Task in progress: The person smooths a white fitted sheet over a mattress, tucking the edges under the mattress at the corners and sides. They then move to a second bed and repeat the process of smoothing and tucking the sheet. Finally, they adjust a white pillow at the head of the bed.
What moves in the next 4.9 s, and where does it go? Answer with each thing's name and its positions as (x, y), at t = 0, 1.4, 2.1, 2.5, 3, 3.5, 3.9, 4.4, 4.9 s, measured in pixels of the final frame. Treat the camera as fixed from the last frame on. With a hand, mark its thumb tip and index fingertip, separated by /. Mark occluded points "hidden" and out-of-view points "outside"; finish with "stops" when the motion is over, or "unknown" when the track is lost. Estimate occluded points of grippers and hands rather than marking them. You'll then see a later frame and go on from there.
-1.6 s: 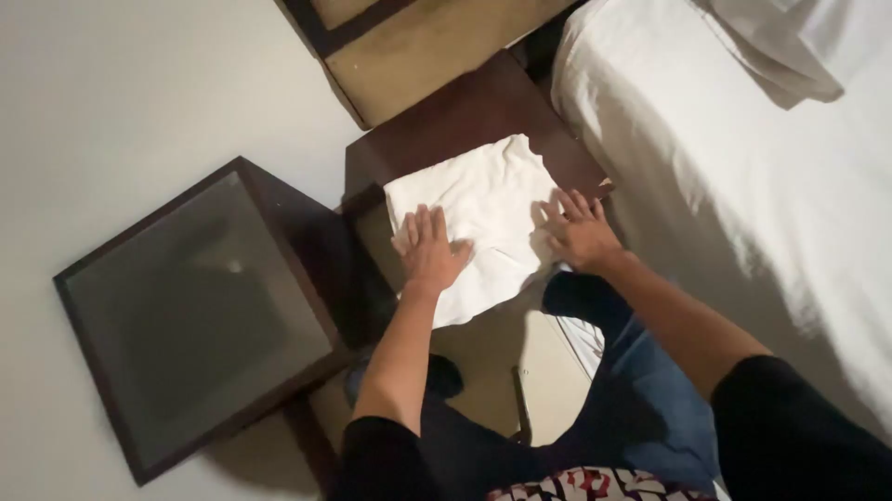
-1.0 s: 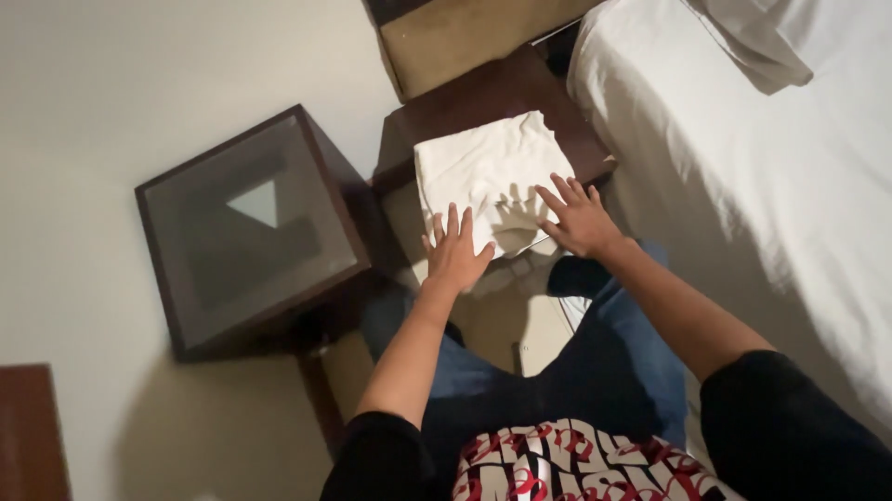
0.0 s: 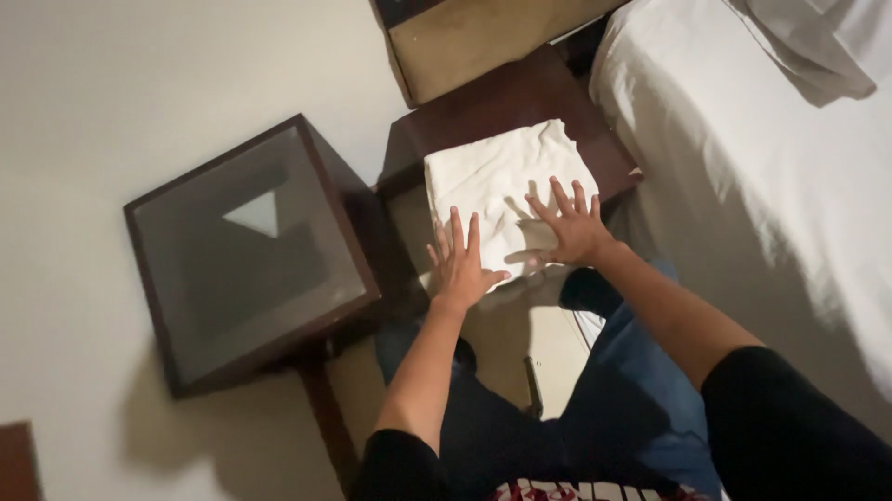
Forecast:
left hand: (508, 280)/(473, 213) (556, 203)/(530, 157) (583, 249)/(566, 189) (595, 250)/(588, 187) (728, 270)/(733, 202) outside outside outside outside
right hand: (532, 266)/(528, 198) (638, 185)/(655, 140) (672, 238)/(699, 190) (689, 251)/(727, 202) (840, 305)/outside outside outside outside outside

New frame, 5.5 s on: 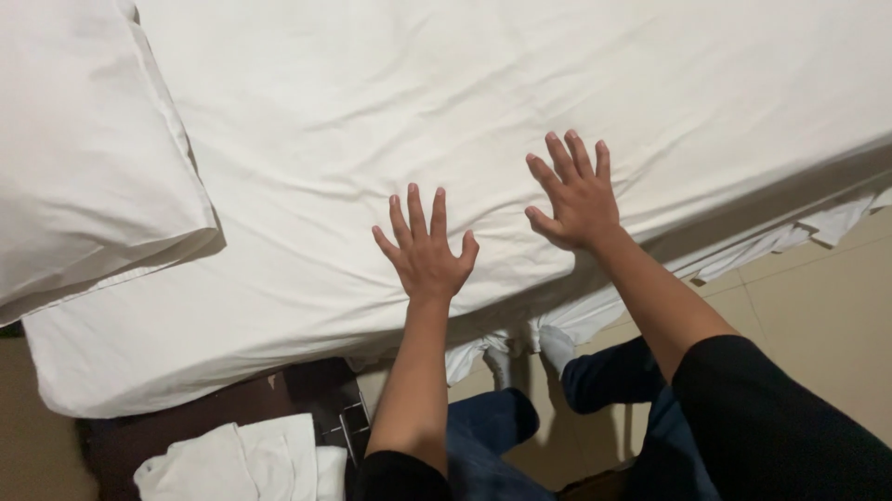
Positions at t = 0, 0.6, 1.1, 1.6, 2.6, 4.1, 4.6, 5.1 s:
left hand: (467, 233)/(440, 187) (465, 231)/(442, 189) (467, 233)/(447, 195) (500, 269)/(488, 251) (557, 255)/(552, 249) (625, 238)/(624, 223) (649, 225)/(646, 220) (633, 234)/(633, 214)
right hand: (527, 208)/(531, 156) (528, 208)/(532, 155) (533, 209)/(537, 158) (562, 249)/(571, 224) (625, 234)/(631, 219) (706, 216)/(710, 197) (714, 203)/(717, 199) (679, 218)/(689, 201)

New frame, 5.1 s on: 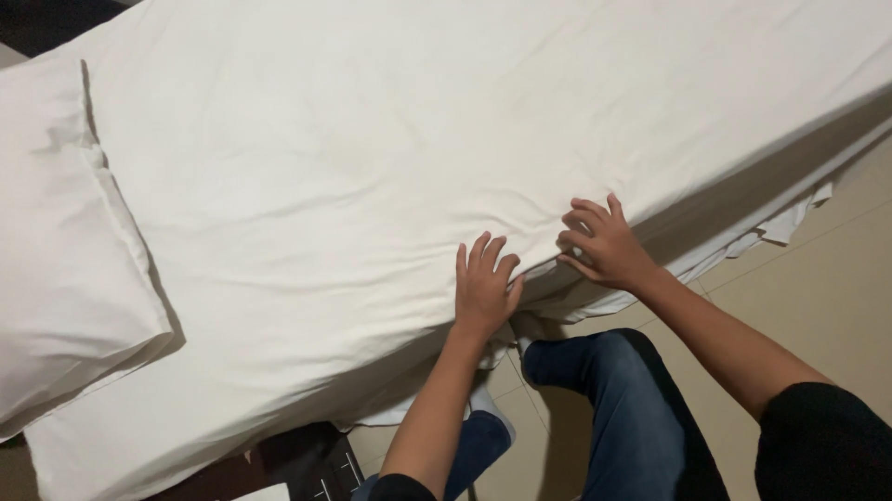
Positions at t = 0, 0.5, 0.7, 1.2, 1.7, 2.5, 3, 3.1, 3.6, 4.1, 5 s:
left hand: (520, 278)/(515, 261) (509, 276)/(499, 270) (488, 290)/(477, 275) (464, 300)/(458, 297) (439, 314)/(408, 281) (392, 296)/(386, 290) (391, 291)/(384, 292) (390, 290)/(385, 292) (391, 287)/(387, 290) (392, 286)/(389, 288) (385, 324)/(374, 310)
right hand: (561, 257)/(565, 241) (558, 252)/(558, 248) (538, 270)/(544, 251) (505, 279)/(506, 275) (469, 299)/(465, 253) (447, 260)/(449, 251) (451, 251)/(452, 247) (450, 250)/(452, 247) (451, 249)/(453, 246) (455, 245)/(457, 243) (431, 291)/(430, 280)

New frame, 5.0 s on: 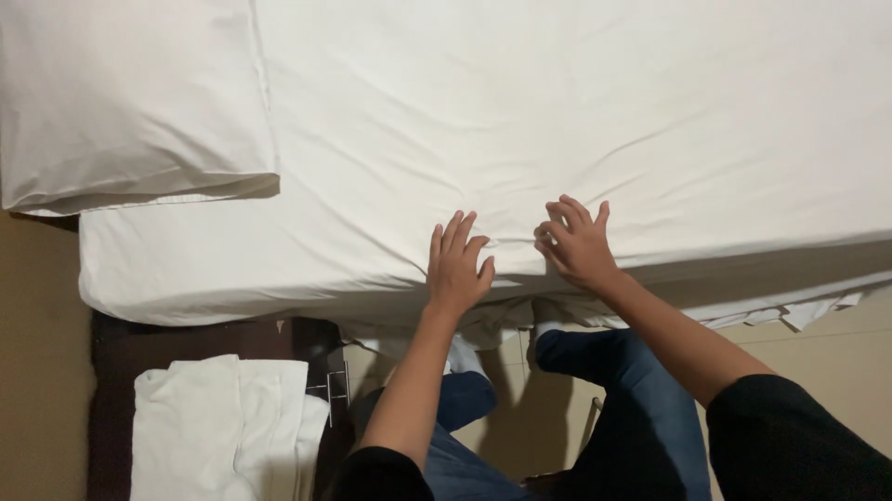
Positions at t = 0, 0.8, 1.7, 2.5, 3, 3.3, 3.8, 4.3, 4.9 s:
left hand: (489, 258)/(485, 242) (468, 271)/(463, 263) (455, 268)/(451, 268) (437, 270)/(430, 271) (434, 237)/(410, 203) (437, 218)/(410, 179) (442, 214)/(416, 177) (462, 193)/(457, 179) (456, 191)/(450, 192)
right hand: (539, 246)/(543, 236) (517, 265)/(524, 251) (500, 267)/(500, 257) (481, 272)/(485, 262) (499, 233)/(509, 180) (491, 214)/(506, 161) (497, 212)/(510, 161) (515, 184)/(516, 176) (512, 188)/(514, 166)

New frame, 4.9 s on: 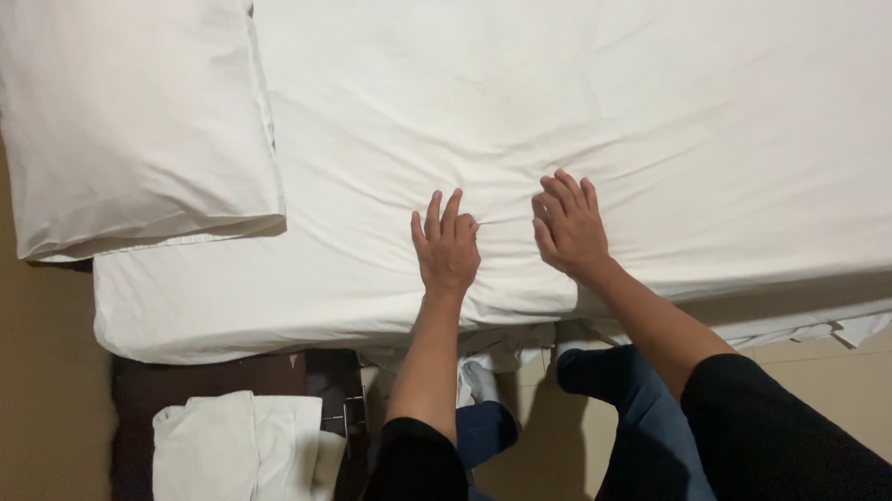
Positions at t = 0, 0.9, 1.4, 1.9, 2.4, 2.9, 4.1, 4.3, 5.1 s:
left hand: (475, 226)/(469, 226) (470, 227)/(465, 226) (477, 231)/(465, 207) (478, 226)/(470, 200) (479, 224)/(472, 199) (482, 223)/(474, 198) (496, 293)/(488, 282) (485, 287)/(482, 283) (477, 304)/(468, 307)
right hand: (538, 222)/(539, 198) (543, 212)/(543, 210) (533, 226)/(530, 194) (532, 224)/(531, 187) (533, 223)/(532, 186) (536, 222)/(535, 184) (527, 297)/(536, 273) (525, 294)/(532, 283) (500, 302)/(504, 292)

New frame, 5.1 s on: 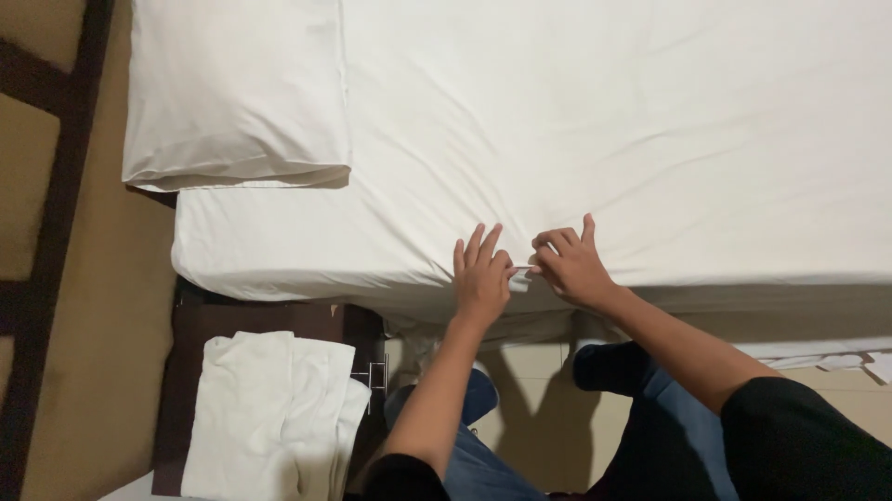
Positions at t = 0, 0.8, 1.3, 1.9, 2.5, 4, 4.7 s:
white fitted sheet: (578, 146) (578, 146) (578, 146) (578, 146) (578, 146) (560, 166) (556, 163)
left hand: (514, 267)/(506, 269) (457, 262)/(448, 260) (430, 274)/(413, 256) (392, 269)/(386, 272) (366, 265)/(364, 265) (492, 207)/(489, 208) (485, 200)/(488, 198)
right hand: (534, 269)/(539, 261) (468, 270)/(471, 253) (448, 283)/(452, 261) (430, 272)/(428, 260) (410, 274)/(405, 262) (541, 201)/(544, 196) (540, 198)/(542, 195)

